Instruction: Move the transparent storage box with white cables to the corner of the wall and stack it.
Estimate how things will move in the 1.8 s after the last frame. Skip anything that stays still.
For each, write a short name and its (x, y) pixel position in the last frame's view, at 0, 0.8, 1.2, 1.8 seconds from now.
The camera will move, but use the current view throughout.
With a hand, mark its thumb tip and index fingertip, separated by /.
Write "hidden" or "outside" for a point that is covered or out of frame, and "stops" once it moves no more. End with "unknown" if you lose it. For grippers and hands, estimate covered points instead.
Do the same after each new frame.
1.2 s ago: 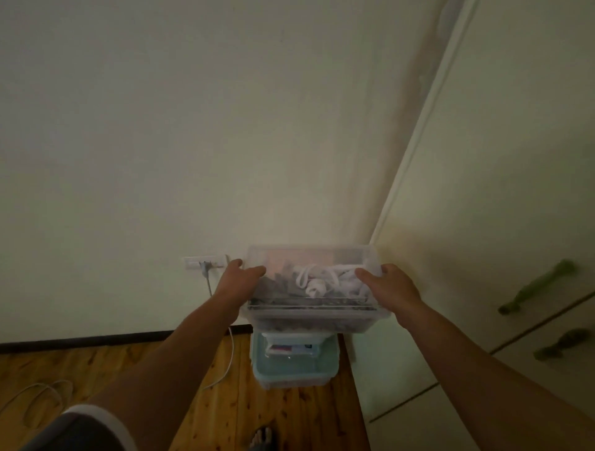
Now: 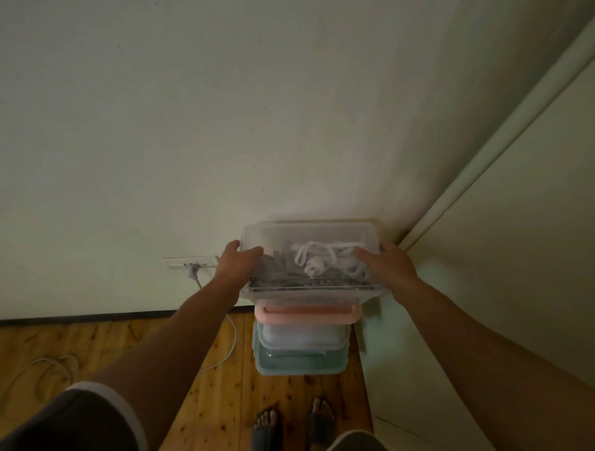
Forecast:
right hand: (354, 246)/(367, 249) (353, 254)/(364, 258) (355, 255)/(366, 260) (359, 254)/(380, 254)

